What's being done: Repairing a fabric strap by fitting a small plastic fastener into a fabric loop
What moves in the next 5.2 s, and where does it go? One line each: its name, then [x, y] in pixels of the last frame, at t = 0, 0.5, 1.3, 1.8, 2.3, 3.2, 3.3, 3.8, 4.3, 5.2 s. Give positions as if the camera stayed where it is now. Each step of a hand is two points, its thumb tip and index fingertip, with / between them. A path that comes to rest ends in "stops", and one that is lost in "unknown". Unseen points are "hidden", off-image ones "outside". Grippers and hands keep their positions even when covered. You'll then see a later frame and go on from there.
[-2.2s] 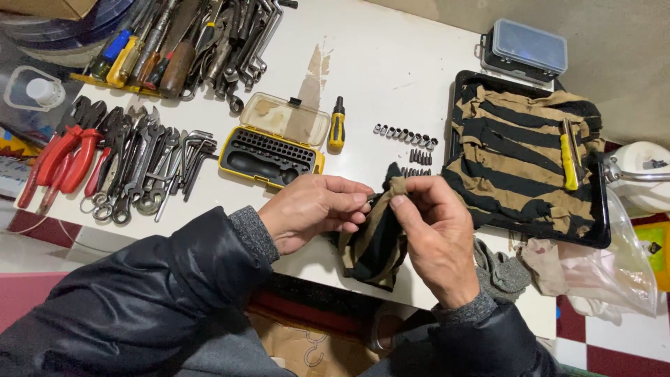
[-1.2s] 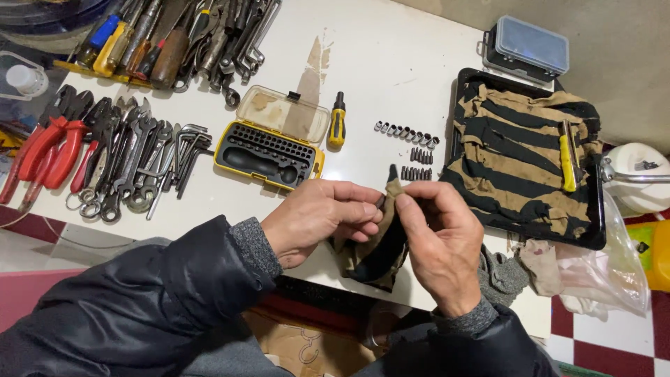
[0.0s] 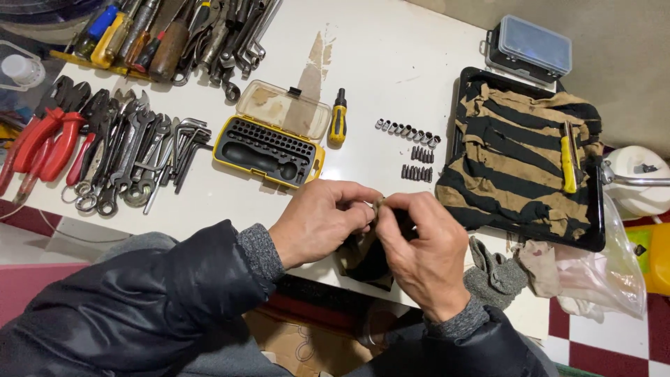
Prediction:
small metal screwdriver bit: [372, 205] [373, 206] hidden hidden hidden hidden hidden [382, 211] [383, 210] [385, 205]
left hand: [368, 209]/[383, 203] [368, 209]/[382, 202] [370, 223]/[373, 203] [362, 219]/[372, 198] [370, 220]/[376, 201] [374, 213]/[376, 205] [370, 215]/[376, 208] [374, 220]/[383, 209] [374, 217]/[385, 206] [376, 213]/[391, 200]
right hand: [384, 206]/[384, 209] [388, 207]/[388, 205] [384, 208]/[385, 208] [380, 214]/[378, 206] [393, 208]/[395, 193] [392, 214]/[395, 197] [381, 219]/[378, 208] [400, 203]/[400, 198] [404, 201]/[401, 197] [411, 198]/[410, 199]

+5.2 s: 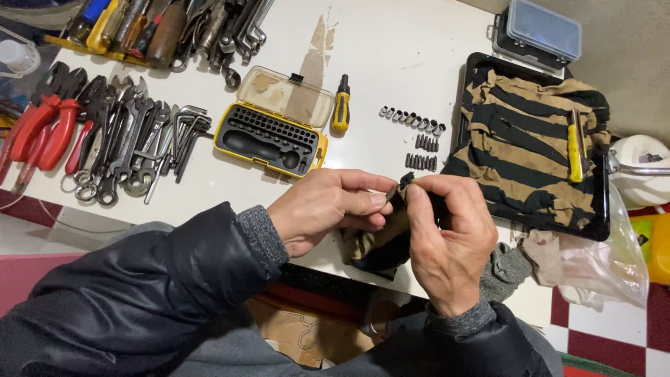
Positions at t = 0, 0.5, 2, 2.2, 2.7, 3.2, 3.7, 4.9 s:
small metal screwdriver bit: [390, 194] [389, 193] hidden hidden hidden hidden hidden [396, 207]
left hand: [382, 202]/[396, 189] [380, 195]/[395, 184] [384, 202]/[395, 196] [385, 207]/[393, 200] [387, 211]/[395, 205] stops
right hand: [418, 186]/[416, 187] [425, 186]/[423, 178] [393, 203]/[389, 200] [406, 195]/[403, 196] [407, 198]/[403, 200] [402, 199]/[395, 200] [403, 202]/[397, 202] [414, 196]/[411, 195]

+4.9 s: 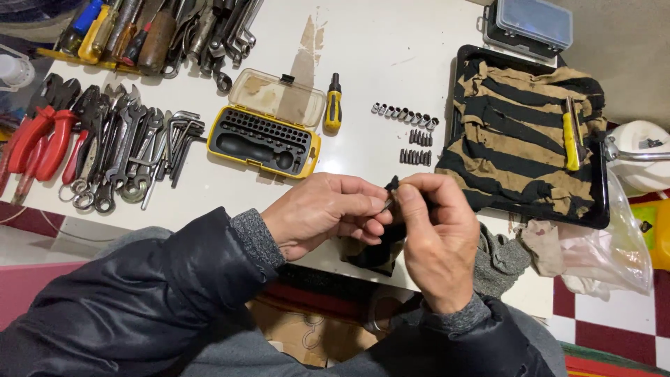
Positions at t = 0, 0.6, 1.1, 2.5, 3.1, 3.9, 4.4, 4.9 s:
right hand: [405, 190]/[402, 189] [413, 189]/[410, 186] [412, 191]/[409, 188] [400, 200]/[398, 192] [392, 202]/[387, 203] [421, 184]/[415, 180] [410, 188]/[407, 192] [405, 195]/[402, 194]

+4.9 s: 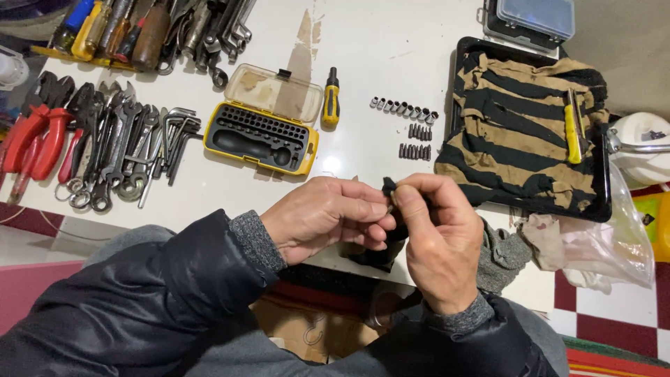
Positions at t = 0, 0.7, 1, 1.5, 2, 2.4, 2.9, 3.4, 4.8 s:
right hand: [404, 190]/[401, 190] [393, 200]/[392, 194] [402, 193]/[399, 193] [400, 195]/[398, 192] [394, 202]/[389, 196] [402, 193]/[404, 183] stops

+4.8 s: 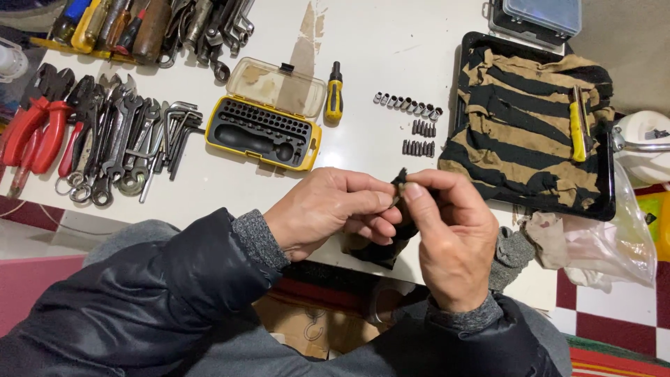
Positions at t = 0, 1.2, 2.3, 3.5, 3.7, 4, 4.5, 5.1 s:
black and tan striped cloth: [392, 235] [389, 235] [391, 235] [395, 233] [391, 232] [399, 227] [394, 227] [396, 219]
right hand: [411, 190]/[412, 181] [411, 199]/[409, 189] [404, 192]/[404, 182] [415, 185]/[415, 178] [409, 202]/[406, 193] [422, 183]/[423, 176] [421, 187]/[422, 176] [426, 195]/[433, 170]

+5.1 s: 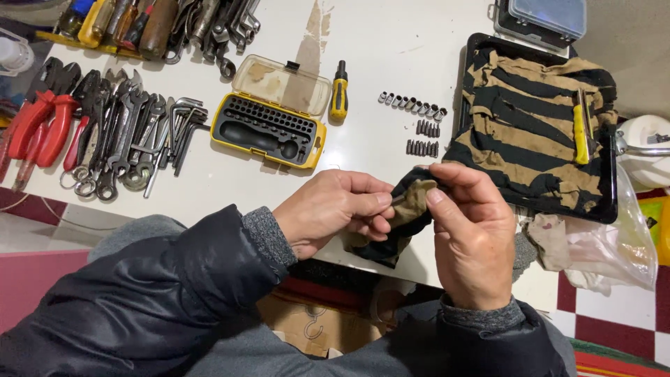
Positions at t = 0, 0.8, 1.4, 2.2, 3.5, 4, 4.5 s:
black and tan striped cloth: [400, 218] [380, 227] [392, 225] [399, 225] [369, 233] [389, 212] [413, 217]
small metal screwdriver bit: hidden hidden hidden [401, 199] [393, 187] [395, 191] [396, 196]
left hand: [389, 200]/[396, 198] [383, 192]/[391, 188] [392, 200]/[399, 201] [392, 208]/[403, 199] [383, 189]/[395, 184] [391, 198]/[399, 197] [389, 195]/[399, 194]
right hand: [430, 194]/[437, 169] [402, 211]/[393, 190] [411, 198]/[407, 180] [429, 189]/[422, 178] [394, 249]/[398, 229] [391, 221]/[392, 206] [429, 203]/[433, 192]

